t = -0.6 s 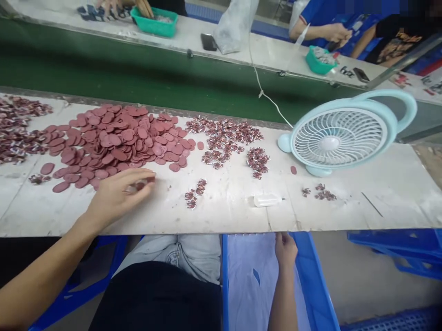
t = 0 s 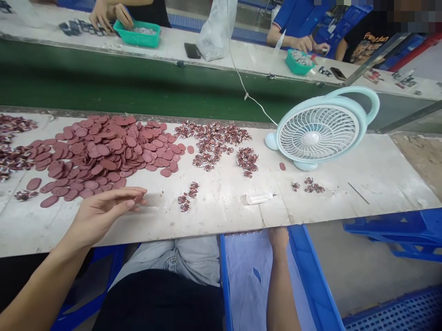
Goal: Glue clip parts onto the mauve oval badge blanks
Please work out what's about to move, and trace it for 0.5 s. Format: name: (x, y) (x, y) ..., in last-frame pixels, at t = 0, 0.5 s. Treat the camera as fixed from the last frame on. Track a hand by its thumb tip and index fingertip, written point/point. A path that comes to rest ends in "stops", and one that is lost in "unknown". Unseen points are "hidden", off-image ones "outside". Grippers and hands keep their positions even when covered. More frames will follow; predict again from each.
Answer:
mauve oval badge blank: (137, 198) (128, 202)
left hand: (138, 201)/(139, 195) (125, 201)/(128, 197)
right hand: (268, 221)/(273, 219) (289, 223)/(287, 227)

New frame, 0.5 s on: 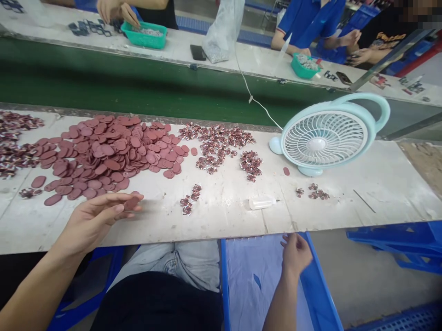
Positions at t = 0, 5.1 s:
mauve oval badge blank: (131, 203) (180, 233)
left hand: (127, 203)/(131, 198) (170, 236)/(178, 236)
right hand: (292, 230)/(289, 233) (182, 232)/(191, 226)

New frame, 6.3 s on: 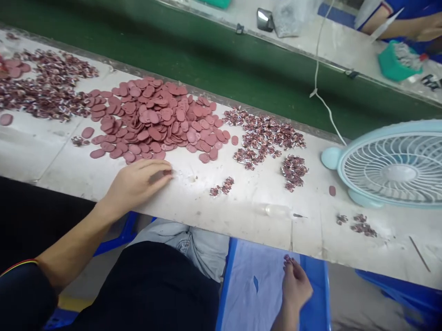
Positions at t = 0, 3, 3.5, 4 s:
mauve oval badge blank: (166, 172) (218, 229) (208, 222) (190, 212)
left hand: (168, 175)/(171, 170) (217, 230)/(226, 222) (208, 222)/(217, 215) (192, 211)/(201, 206)

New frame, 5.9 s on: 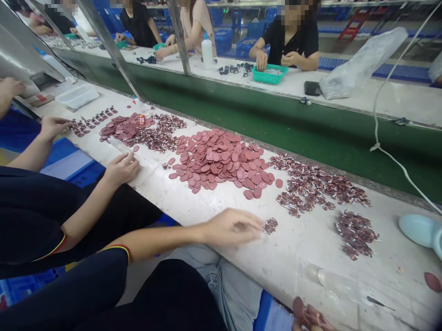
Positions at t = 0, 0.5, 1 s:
small bunch of mauve oval blanks: hidden (257, 192) (237, 211)
left hand: (262, 240)/(268, 233) (259, 224)/(268, 205) (230, 235)/(238, 234)

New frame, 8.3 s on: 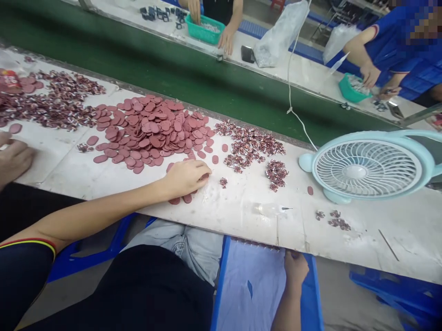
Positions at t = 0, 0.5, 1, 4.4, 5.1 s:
mauve oval badge blank: hidden (187, 186) (181, 197) (199, 211) (202, 211)
small mauve metal clip: (223, 182) (223, 182) (223, 182) (223, 182) (232, 211)
left hand: (208, 178)/(210, 177) (190, 192)/(193, 186) (181, 198)/(185, 195) (196, 212)/(202, 207) (199, 210)/(206, 207)

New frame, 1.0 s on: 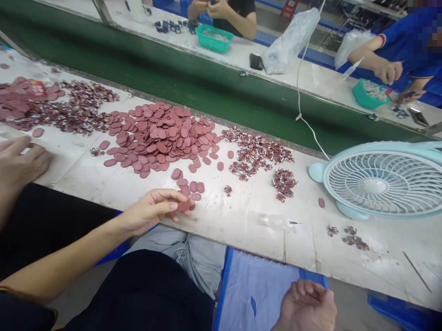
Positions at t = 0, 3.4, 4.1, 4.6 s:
mauve oval badge blank: (184, 205) (202, 221) (205, 221) (208, 222)
small mauve metal clip: (228, 190) (228, 190) (236, 222) (225, 232)
left hand: (184, 206)/(188, 203) (199, 222)/(205, 216) (202, 220)/(209, 216) (204, 223)/(211, 218)
right hand: (326, 282)/(309, 285) (225, 194)/(234, 190) (235, 219)/(238, 220) (226, 237)/(230, 232)

